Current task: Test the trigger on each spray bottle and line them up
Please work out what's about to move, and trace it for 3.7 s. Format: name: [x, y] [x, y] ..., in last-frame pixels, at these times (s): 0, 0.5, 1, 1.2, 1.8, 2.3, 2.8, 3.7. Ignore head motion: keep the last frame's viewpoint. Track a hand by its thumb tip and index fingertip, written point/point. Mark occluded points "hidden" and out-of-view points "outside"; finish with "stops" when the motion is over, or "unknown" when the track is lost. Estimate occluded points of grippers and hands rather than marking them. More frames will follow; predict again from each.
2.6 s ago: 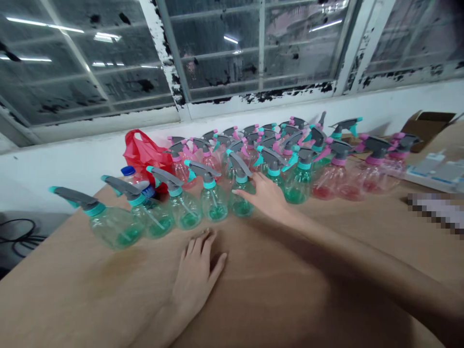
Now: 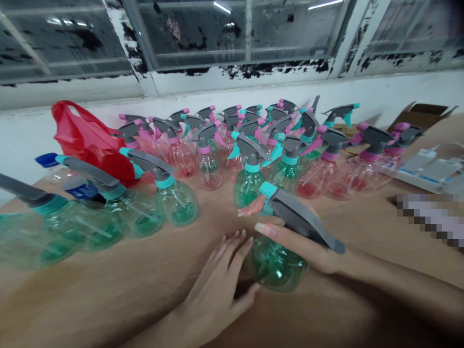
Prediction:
right hand: [259, 232]/[257, 225] [258, 235]/[248, 215] [257, 235]/[246, 212] [258, 236]/[242, 209] [257, 242]/[254, 223] [258, 233]/[252, 217] [258, 234]/[248, 212] [257, 235]/[243, 200]

